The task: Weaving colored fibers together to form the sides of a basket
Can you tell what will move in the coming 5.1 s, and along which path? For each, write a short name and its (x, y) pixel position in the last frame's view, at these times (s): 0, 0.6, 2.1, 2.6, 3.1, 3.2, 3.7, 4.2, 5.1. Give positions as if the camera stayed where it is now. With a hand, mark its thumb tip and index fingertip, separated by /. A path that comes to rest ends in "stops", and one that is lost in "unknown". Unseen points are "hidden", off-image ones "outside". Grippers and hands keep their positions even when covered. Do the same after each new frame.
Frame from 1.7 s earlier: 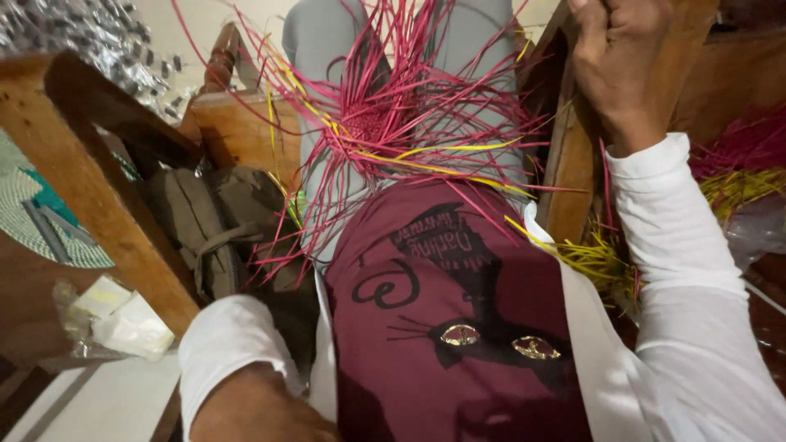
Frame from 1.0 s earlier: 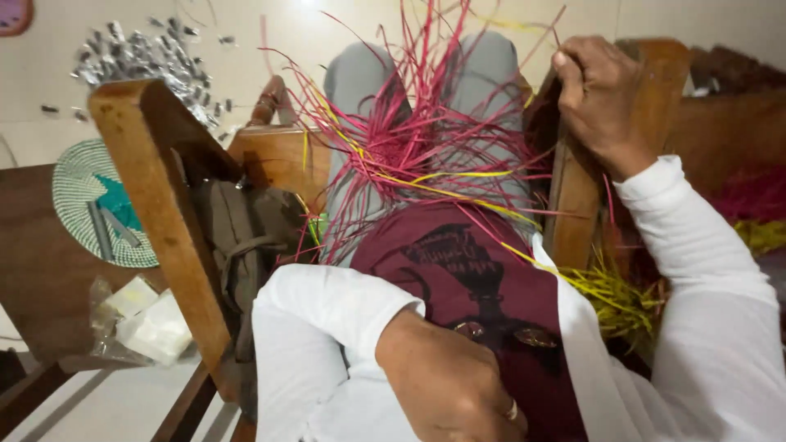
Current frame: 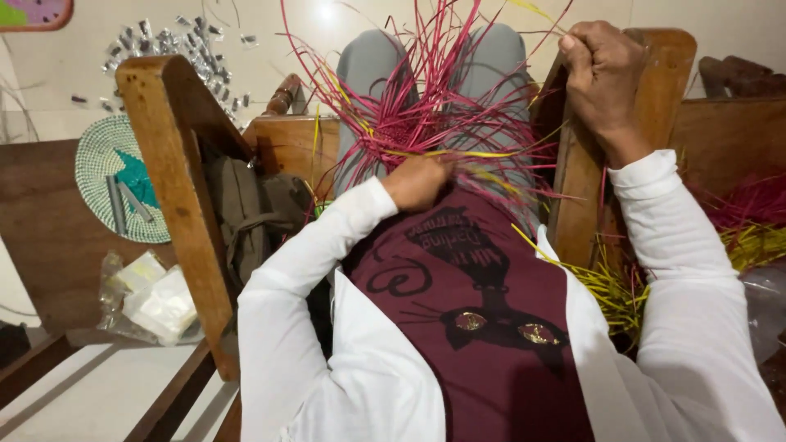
long yellow fiber strand: (536, 11) (435, 116) (350, 96) (381, 104) (367, 108) (369, 109) (383, 109) (379, 110) (366, 102)
left hand: (440, 184)/(444, 178) (460, 181)/(459, 161) (336, 121)/(335, 102) (371, 136)/(375, 124) (374, 146)/(376, 137) (376, 146)/(377, 136) (390, 145)/(389, 136) (391, 149)/(391, 138) (433, 167)/(441, 150)
right hand: (569, 40)/(566, 43) (501, 114)/(484, 103) outside (674, 328)/(679, 343) (750, 308)/(738, 306) (776, 282)/(767, 270) (668, 306)/(639, 297) (630, 288)/(615, 290) (565, 222)/(558, 221)

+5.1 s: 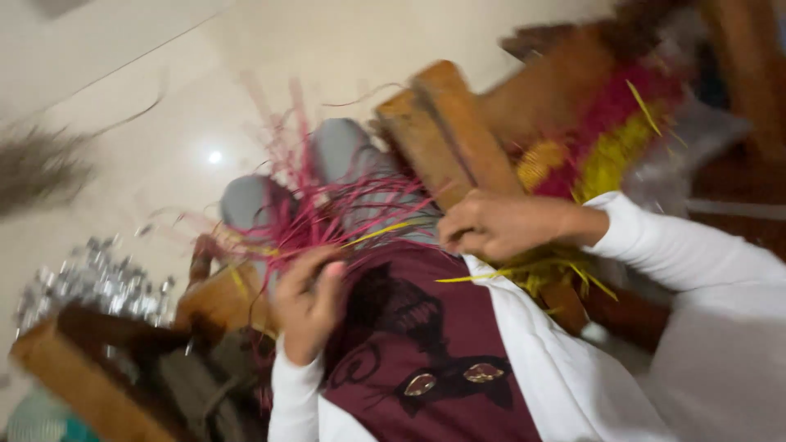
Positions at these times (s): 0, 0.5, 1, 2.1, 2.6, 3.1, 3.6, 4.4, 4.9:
long yellow fiber strand: (264, 252) (269, 224) (326, 183) (315, 250) (118, 336) (265, 257) (214, 252) (251, 259) (324, 245)
left hand: (341, 268)/(341, 252) (235, 318)/(238, 302) (230, 334)/(236, 328) (297, 320)/(312, 317) (187, 342)/(165, 333) (285, 261)/(296, 259) (226, 275)/(244, 267) (253, 287)/(254, 276) (317, 271)/(315, 262)
right hand: (458, 253)/(453, 255) (312, 135)/(290, 135) (426, 45)/(414, 40) (328, 158)/(328, 159) (317, 186)/(317, 189) (323, 255)/(318, 262) (336, 268)/(333, 283) (540, 93)/(529, 97) (467, 177)/(475, 171)

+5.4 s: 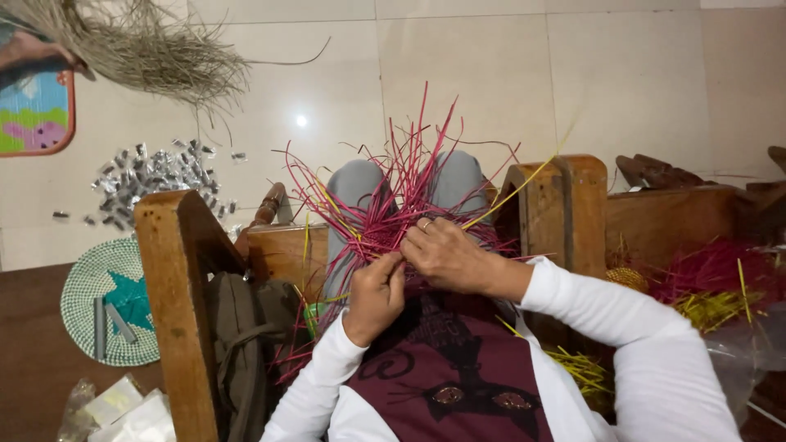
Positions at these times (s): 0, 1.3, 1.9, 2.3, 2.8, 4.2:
long yellow fiber strand: (497, 205) (404, 264) (424, 186) (378, 249) (396, 216) (334, 241)
left hand: (398, 268)/(405, 262) (349, 253)/(354, 250) (375, 264)/(380, 270) (372, 272)/(378, 271) (344, 287)/(350, 283) (288, 259)/(300, 260)
right hand: (411, 251)/(412, 249) (430, 232)/(434, 240) (389, 254)/(377, 250) (389, 224)/(384, 217) (496, 100)/(495, 112) (455, 192)/(453, 190)

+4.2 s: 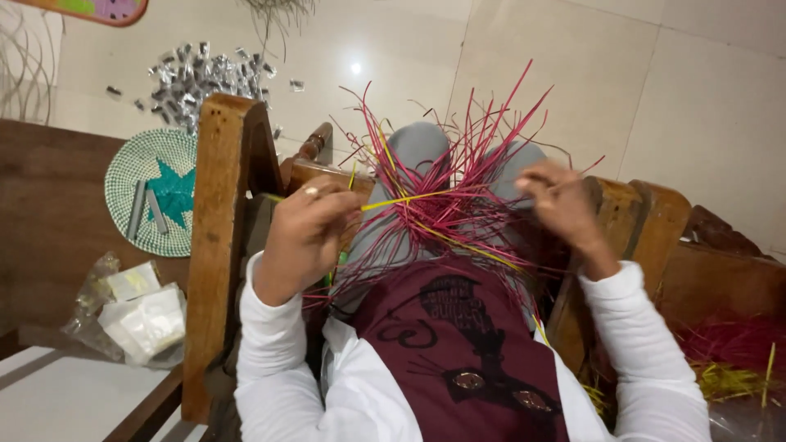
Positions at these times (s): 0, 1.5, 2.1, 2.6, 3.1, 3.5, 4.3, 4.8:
long yellow fiber strand: (405, 199) (430, 194) (456, 196) (331, 224) (327, 225) (328, 229) (399, 234) (414, 212)
left hand: (355, 205)/(366, 209) (399, 212)/(392, 213) (402, 215)/(404, 216) (400, 218)/(395, 223) (394, 212)/(395, 223) (397, 216)/(397, 221) (399, 212)/(395, 220) (398, 205)/(398, 212)
right hand: (520, 183)/(519, 180) (410, 253)/(400, 251) (407, 232)/(407, 237) (399, 191)/(395, 188) (410, 228)/(414, 228) (397, 238)/(398, 239) (407, 231)/(403, 226) (431, 212)/(431, 210)

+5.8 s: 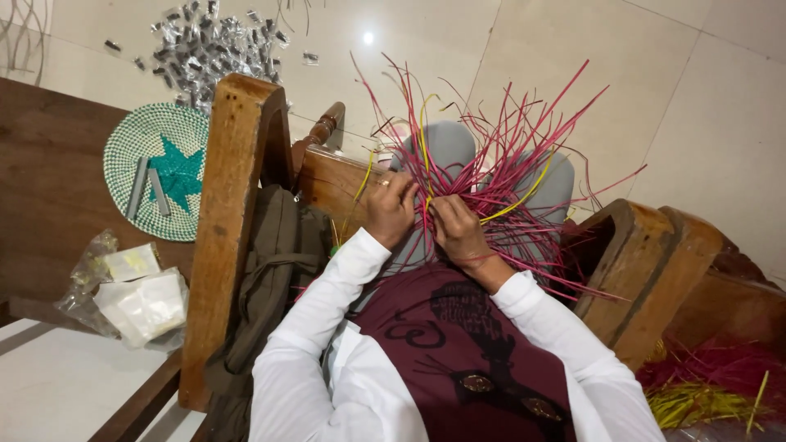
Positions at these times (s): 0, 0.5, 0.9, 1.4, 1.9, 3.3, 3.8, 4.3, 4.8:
left hand: (417, 183)/(414, 181) (421, 188)/(423, 182) (412, 201)/(416, 197) (419, 197)/(423, 201) (422, 203)/(424, 203) stops

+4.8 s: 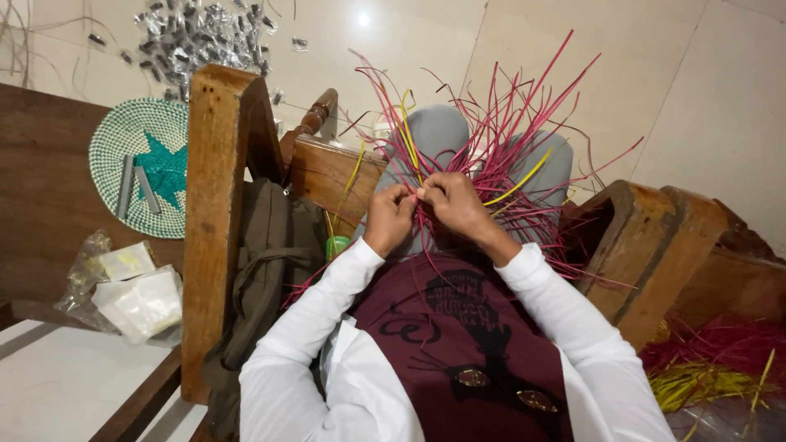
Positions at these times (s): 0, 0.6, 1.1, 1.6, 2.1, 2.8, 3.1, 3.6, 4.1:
long yellow fiber strand: (506, 194) (409, 168) (406, 163) (402, 155) (401, 156) (400, 159) (400, 159) (402, 159) (410, 157)
right hand: (425, 193)/(424, 199) (426, 192)/(416, 185) (421, 203)/(413, 194) (421, 202)/(409, 191) (420, 201)/(409, 190) (426, 200)/(410, 192) (424, 199)/(411, 192) (420, 202)/(408, 192) (426, 204)/(415, 205)

